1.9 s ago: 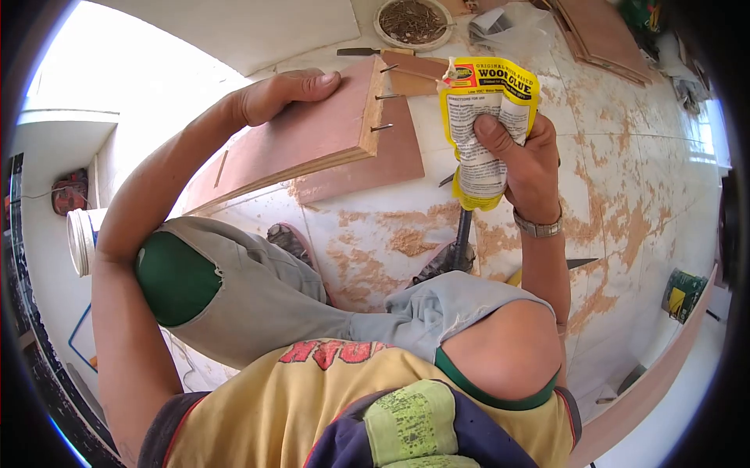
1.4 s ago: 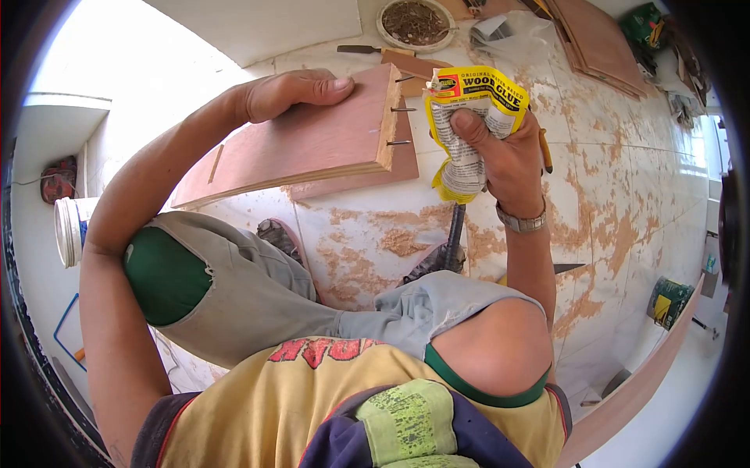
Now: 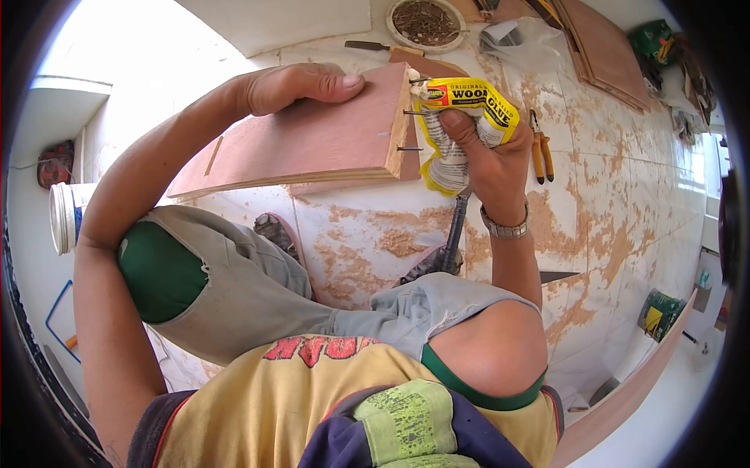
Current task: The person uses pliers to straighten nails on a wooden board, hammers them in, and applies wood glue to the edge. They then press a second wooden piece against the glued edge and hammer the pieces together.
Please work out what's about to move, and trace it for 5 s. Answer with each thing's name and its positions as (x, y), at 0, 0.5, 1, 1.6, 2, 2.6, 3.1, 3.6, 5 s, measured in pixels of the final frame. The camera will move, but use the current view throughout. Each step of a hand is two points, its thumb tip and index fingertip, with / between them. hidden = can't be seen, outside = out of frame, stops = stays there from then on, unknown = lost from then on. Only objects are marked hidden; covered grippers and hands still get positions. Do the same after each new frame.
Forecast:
yellow wood glue pouch: (462, 129) (471, 126) (469, 114) (479, 127) (481, 141) (469, 142) (481, 161) (471, 160) (496, 158)
long plywood board with nails: (302, 140) (305, 139) (305, 139) (300, 134) (298, 136) (300, 134) (304, 123) (305, 127) (318, 129)
left hand: (365, 79)/(347, 115) (363, 103)/(356, 110) (360, 104)/(347, 94) (349, 99)/(348, 81) (353, 102)/(353, 91) (353, 100)/(352, 80) (355, 77)/(346, 79) (352, 92)/(346, 75) (384, 108)/(364, 87)
right hand: (440, 118)/(442, 100) (458, 112)/(454, 98) (450, 105)/(446, 87) (457, 116)/(457, 97) (454, 133)/(461, 116) (444, 133)/(448, 120) (451, 148)/(462, 133) (444, 150)/(447, 135) (499, 137)/(500, 123)

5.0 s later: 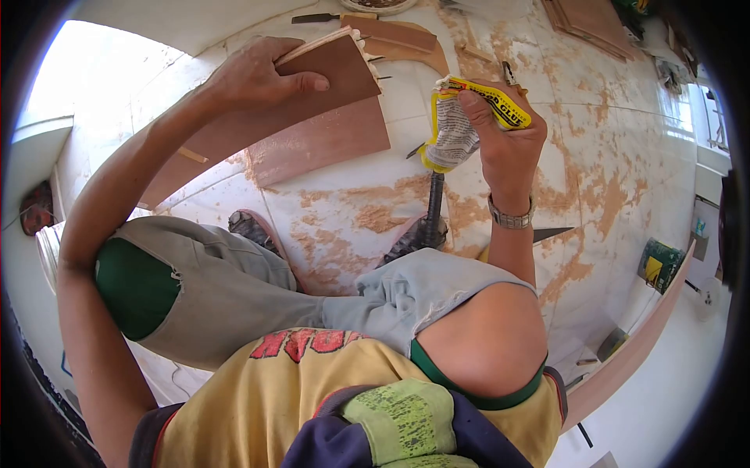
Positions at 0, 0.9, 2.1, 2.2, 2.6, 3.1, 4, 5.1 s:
yellow wood glue pouch: (464, 119) (397, 90) (553, 70) (550, 69) (552, 71) (552, 71) hidden hidden
long plywood board with nails: (260, 119) (321, 68) (314, 125) (311, 126) (295, 125) (262, 132) (302, 132) (329, 126)
short plywood strip: (391, 33) (391, 33) (391, 33) (391, 33) (391, 33) (423, 60) (371, 100) (376, 93)
left hand: (326, 83)/(305, 63) (327, 81)/(302, 69) (354, 99)/(343, 82) (350, 99)/(338, 82) (350, 101)/(338, 74) (327, 140)/(327, 85) (323, 142)/(319, 88) (326, 118)/(321, 94)
right hand: (462, 95)/(462, 79) (386, 68)/(387, 58) (564, 64)/(573, 60) (562, 60)/(571, 59) (458, 44)/(455, 35) (431, 89)/(440, 66) (370, 143)/(391, 123) (376, 139)/(391, 121)

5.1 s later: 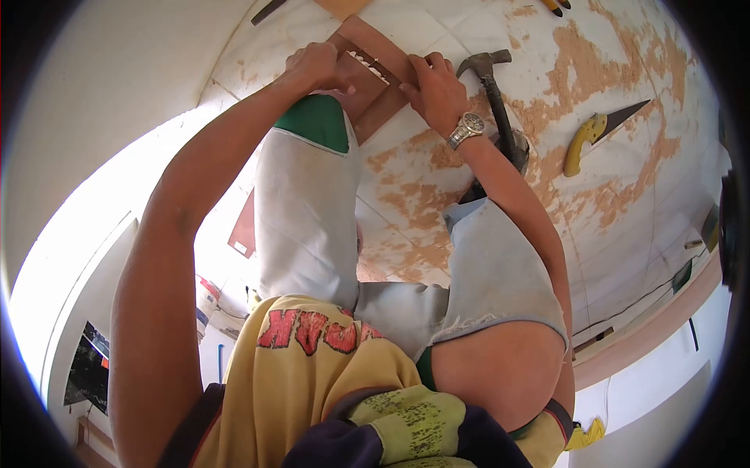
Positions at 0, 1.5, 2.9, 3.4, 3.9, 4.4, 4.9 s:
long plywood board with nails: (357, 91) (335, 86) stops
short plywood strip: (379, 47) (380, 27) (378, 45) (379, 47) (380, 51) stops
claw hammer with black handle: (497, 103) (494, 96) (552, 140) (455, 82) (458, 77) (455, 76) (497, 85)
left hand: (348, 90)/(329, 68) (329, 5)/outside (331, 25)/(363, 13) (330, 21)/(363, 12) (329, 22)/(364, 14) (329, 23)/(364, 16) (328, 30)/(354, 14)
right hand: (409, 85)/(413, 61) (488, 114)/(500, 98) (525, 83)/(533, 98) (421, 41)/(434, 44) (437, 59)/(449, 64) (428, 60)/(440, 75) (471, 33)/(480, 49)

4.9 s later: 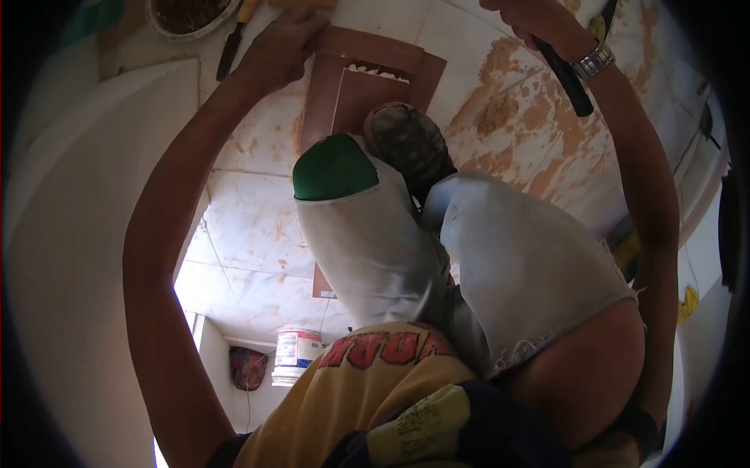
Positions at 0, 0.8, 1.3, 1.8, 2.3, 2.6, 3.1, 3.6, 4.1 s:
short plywood strip: (370, 49) (365, 50) (363, 53) (370, 52) (369, 51) (372, 56) (368, 58) (367, 62) (365, 66)
claw hammer with black handle: (544, 47) (513, 29) (516, 25) (539, 26) (552, 19) (476, 35) (503, 17) (524, 17) (542, 5)
left hand: (307, 50)/(326, 19) (303, 47)/(323, 17) (298, 48)/(321, 19) (297, 48)/(321, 22) (298, 48)/(319, 21) (301, 49)/(319, 20) (302, 52)/(312, 22) (294, 64)/(317, 21) (304, 48)/(303, 34)
right hand: outside/(500, 7) (473, 16)/(487, 23) (467, 6)/(486, 15) outside outside (458, 44)/(471, 42) (474, 16)/(473, 10) outside outside

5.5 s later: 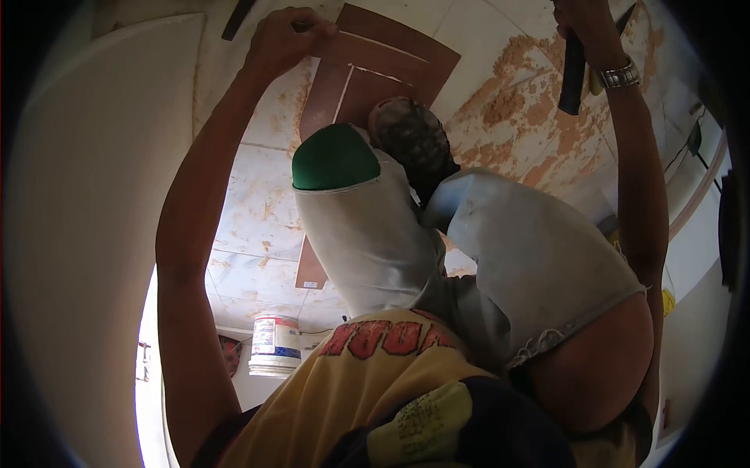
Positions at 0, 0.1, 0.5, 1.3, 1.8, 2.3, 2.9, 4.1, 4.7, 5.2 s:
long plywood board with nails: (360, 103) (360, 103) (360, 103) (320, 213) (319, 222) (310, 225) (310, 262) stops
short plywood strip: (373, 56) (373, 55) (374, 57) (368, 34) (368, 34) (368, 34) (398, 39) stops
claw hammer with black handle: (575, 42) (500, 58) (530, 36) (547, 59) (532, 43) (532, 47) (526, 30) (530, 61) (499, 88) (476, 122)
left hand: (330, 29)/(322, 28) (332, 30)/(321, 29) (334, 30)/(323, 30) (337, 235)/(299, 217) (341, 231)/(306, 210) (338, 222)/(319, 201) (343, 3)/outside (351, 8)/outside (345, 5)/(327, 3) (348, 10)/(327, 16)
right hand: (538, 8)/(546, 17) (487, 56)/(494, 54) (508, 30)/(519, 34) (534, 62)/(551, 65) (534, 63)/(542, 58) (540, 65)/(548, 57) (504, 29)/(521, 44) (511, 62)/(524, 74) (480, 99)/(488, 104) (470, 133)/(476, 132)

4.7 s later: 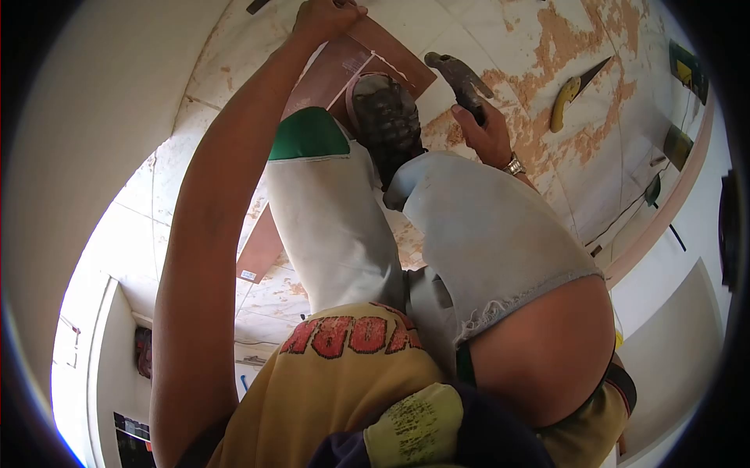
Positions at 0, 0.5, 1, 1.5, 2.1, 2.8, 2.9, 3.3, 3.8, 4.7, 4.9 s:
long plywood board with nails: (260, 246) (260, 246) (260, 246) (260, 246) (260, 246) (260, 246) (260, 246) (260, 246) (260, 246) (337, 117) (343, 113)
claw hammer with black handle: (471, 98) (446, 128) (442, 124) (409, 94) (435, 117) (502, 57) (474, 60) (480, 87) (492, 91) (518, 71) (505, 58)
left hand: (362, 9)/(346, 6) (364, 14)/(343, 16) (362, 16)/(344, 20) (361, 16)/(343, 14) (362, 15)/(341, 14) (361, 11)/(345, 15) (360, 11)/(344, 15) (359, 12)/(344, 14) (359, 10)/(345, 12) (364, 77)/(343, 88) (351, 70)/(333, 71)
right hand: (454, 103)/(459, 112) (440, 135)/(443, 138) (433, 134)/(444, 140) (408, 109)/(421, 103) (429, 128)/(443, 134) (476, 33)/(487, 50) (451, 52)/(467, 65) (465, 89)/(479, 98) (478, 92)/(489, 102) (509, 76)/(517, 66) (498, 66)/(511, 53)

